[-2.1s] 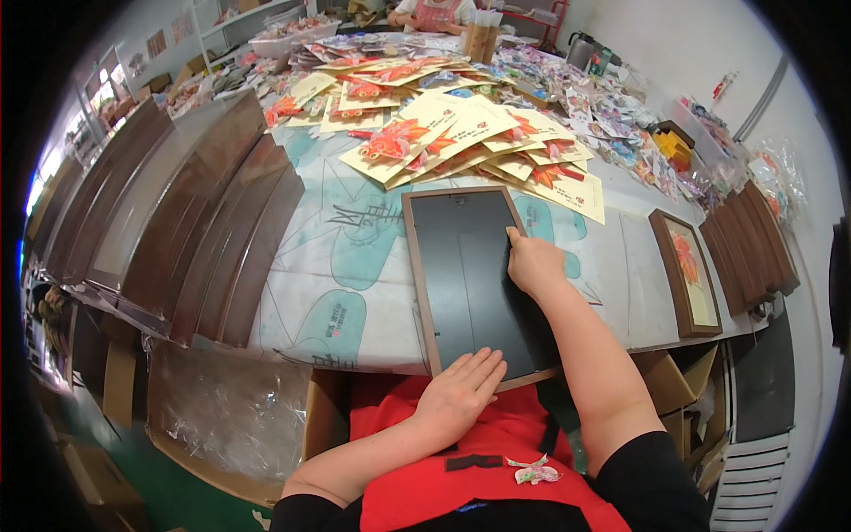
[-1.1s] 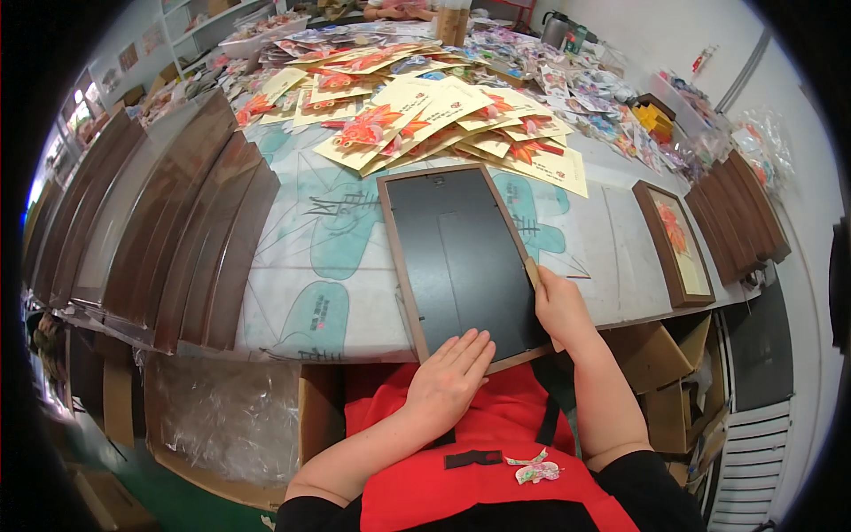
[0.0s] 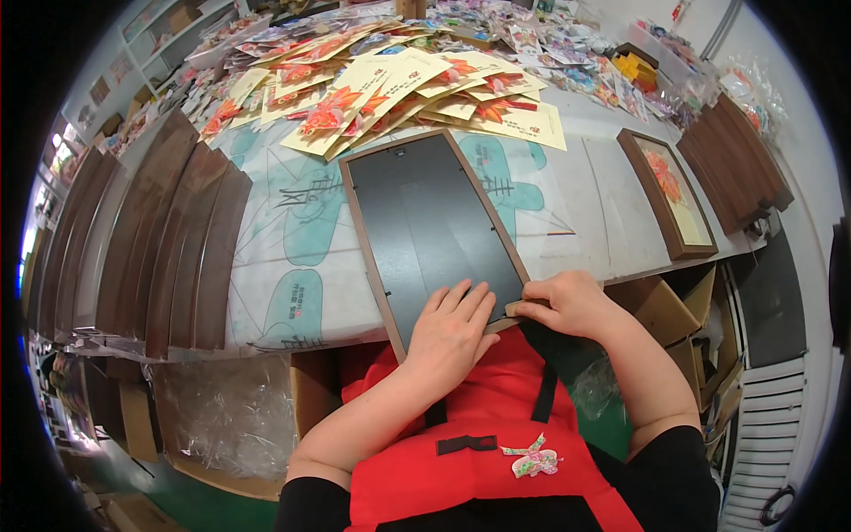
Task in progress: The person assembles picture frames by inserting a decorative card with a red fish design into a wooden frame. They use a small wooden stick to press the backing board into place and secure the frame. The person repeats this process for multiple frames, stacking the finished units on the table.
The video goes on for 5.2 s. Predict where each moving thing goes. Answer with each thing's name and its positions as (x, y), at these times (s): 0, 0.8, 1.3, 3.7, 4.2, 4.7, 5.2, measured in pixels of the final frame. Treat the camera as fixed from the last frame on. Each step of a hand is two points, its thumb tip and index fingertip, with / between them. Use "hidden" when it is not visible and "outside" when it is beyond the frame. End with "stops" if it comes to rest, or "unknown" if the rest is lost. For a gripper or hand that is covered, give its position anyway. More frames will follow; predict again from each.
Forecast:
wooden frame with red fish card: (431, 237) (432, 232) (434, 238) (485, 142) (462, 121) (465, 131) (463, 143)
small flat wooden stick: (519, 309) (518, 254) (556, 223) stops
left hand: (492, 338)/(492, 297) (471, 330)/(466, 284) (384, 292)/(365, 255) (429, 197)/(389, 170) (382, 110)/(262, 51) (539, 277)/(568, 224) (543, 243)/(565, 187)
right hand: (518, 311)/(535, 306) (522, 252)/(525, 257) (498, 228)/(489, 205) (579, 277)/(548, 237) (536, 290)/(516, 241) (533, 290)/(517, 247) (538, 290)/(524, 247)

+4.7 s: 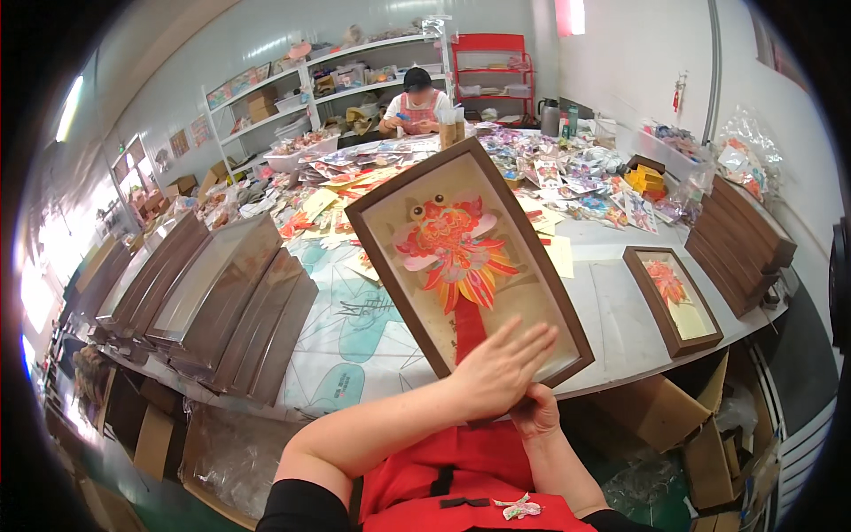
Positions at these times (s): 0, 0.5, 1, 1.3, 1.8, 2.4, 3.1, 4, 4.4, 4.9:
wooden frame with red fish card: (472, 273) (469, 282) (461, 315) (449, 352) (447, 370) (447, 380) (447, 382) (658, 304) (690, 290) (693, 291)
left hand: (525, 378)/(545, 336) (526, 351)/(540, 309) (474, 315)/(484, 287) (462, 345)/(463, 323) (476, 387)/(491, 367) (513, 435)/(522, 400) (501, 432)/(496, 391) (397, 398)/(401, 371) (286, 401)/(281, 383) (270, 390)/(252, 369)
right hand: (526, 390)/(518, 360) (528, 389)/(523, 359) (520, 406)/(518, 373) (507, 424)/(505, 396) (505, 438)/(502, 414) (527, 419)/(505, 413) (514, 423)/(508, 410) (694, 355)/(685, 347) (723, 324)/(717, 321) (735, 324)/(725, 330)

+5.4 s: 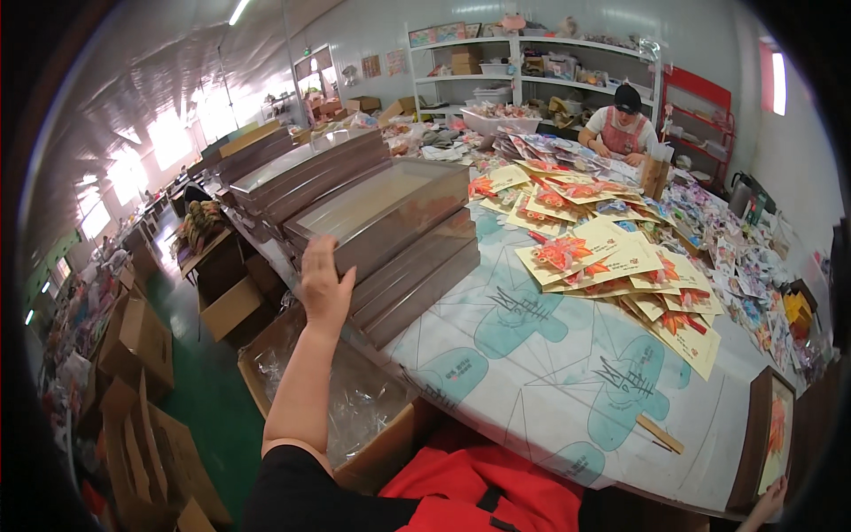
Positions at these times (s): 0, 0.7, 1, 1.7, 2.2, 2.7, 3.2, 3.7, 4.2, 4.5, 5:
empty wooden frame with black backing: (379, 210) (438, 211) (485, 223) (549, 397) (558, 396) (570, 395) (564, 393) stops
long thin metal blade: (654, 441) (654, 441) (654, 441) (713, 413) (710, 411) (708, 416) (725, 453) (652, 434) (623, 428) (628, 428) (677, 436)
clear plastic wrap: (379, 210) (433, 210) (477, 220) (546, 396) (555, 396) (568, 396) stops
left hand: (351, 273)/(332, 236) (395, 236)/(392, 207) (377, 216)/(364, 196) (472, 339)/(481, 349) (482, 346)/(483, 346) (491, 382)/(499, 364) stops
right hand: (776, 476)/(780, 475) (680, 476)/(679, 472) (666, 459)/(671, 452) (686, 448)/(696, 446) (690, 449)/(695, 451) (700, 456)/(701, 459) (705, 443)/(695, 440) (583, 422)/(570, 429) (530, 421)/(526, 427) (527, 420)/(525, 426) (577, 433)/(573, 440)

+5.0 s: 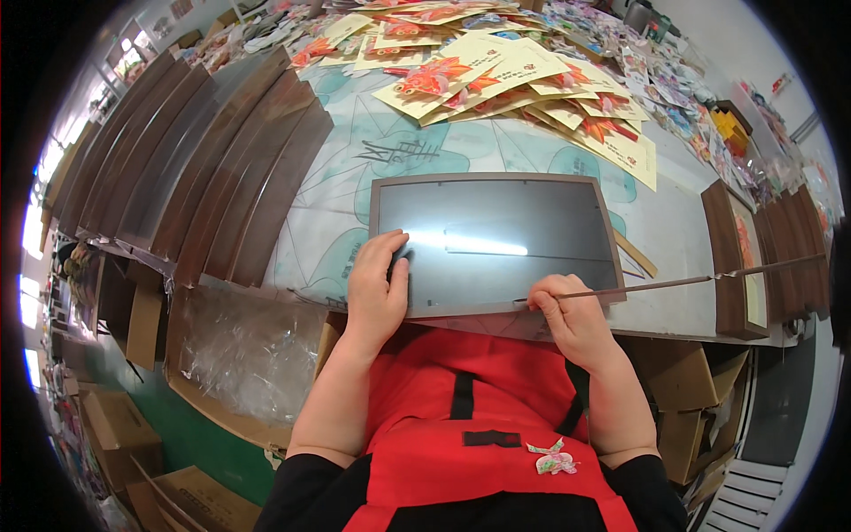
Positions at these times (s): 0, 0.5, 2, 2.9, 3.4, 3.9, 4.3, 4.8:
long thin metal blade: (675, 282) (610, 290) (690, 244) (690, 244) (690, 244) (690, 244) hidden hidden
clear plastic wrap: (495, 245) (495, 241) (502, 247) (511, 252) (508, 248) (404, 229) (286, 317) (359, 304)
left hand: (402, 262)/(404, 239) (402, 260)/(405, 238) (463, 289)/(456, 246) (516, 306)/(525, 270) (527, 310)/(534, 265) (367, 205)/(343, 168) (249, 336)/(234, 319) (418, 353)/(410, 329)
right hand: (535, 293)/(533, 303) (467, 301)/(465, 306) (665, 278)/(669, 270) (544, 295)/(559, 268) (610, 259)/(611, 251) (613, 260)/(608, 251) (619, 260)/(612, 252) (488, 336)/(491, 318)

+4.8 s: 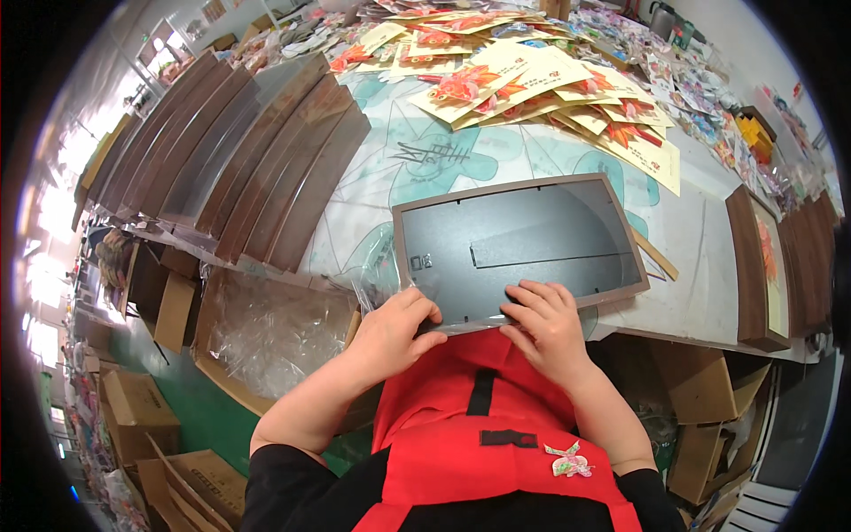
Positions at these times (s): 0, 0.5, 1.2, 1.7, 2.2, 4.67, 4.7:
empty wooden frame with black backing: (519, 253) (518, 254) (490, 268) (488, 261) (518, 182) (505, 231) (506, 229)
clear plastic wrap: (388, 290) (393, 301) (373, 343) (373, 300) (476, 311) (276, 338) (276, 338)
left hand: (440, 340)/(435, 316) (437, 350)/(433, 347) (424, 382)/(431, 376) (460, 344)/(450, 328) (476, 296)/(484, 274) (379, 296)/(375, 276) (385, 292)/(382, 272)
right hand: (508, 327)/(511, 309) (499, 338)/(507, 321) (487, 350)/(496, 300) (509, 337)/(506, 284) (562, 284)/(589, 233) (478, 293)/(466, 268) (479, 295)/(466, 270)

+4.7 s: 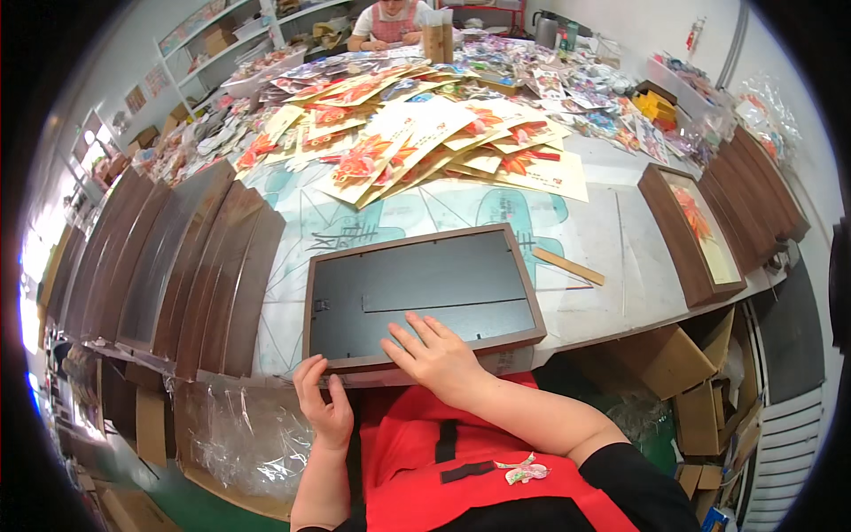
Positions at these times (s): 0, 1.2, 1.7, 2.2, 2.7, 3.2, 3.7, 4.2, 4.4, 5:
small flat wooden stick: (568, 266) (490, 328) (489, 328) (490, 329) (490, 328) (491, 331) (547, 276) (461, 296) (399, 294) (385, 288)
left hand: (332, 378)/(324, 362) (468, 358)/(463, 321) (469, 355)/(462, 328) (469, 356)/(462, 326) (470, 355)/(464, 324) (471, 355)/(465, 329) (481, 364)/(474, 345) (429, 350)/(402, 323) (385, 312)/(331, 290) (389, 316)/(338, 294)
right hand: (415, 361)/(397, 343) (504, 323)/(517, 327) (503, 325)/(515, 327) (505, 325)/(514, 327) (505, 323)/(516, 327) (504, 326)/(519, 327) (557, 298)/(551, 285) (478, 302)/(460, 277) (410, 296)/(397, 286) (400, 287)/(380, 284)

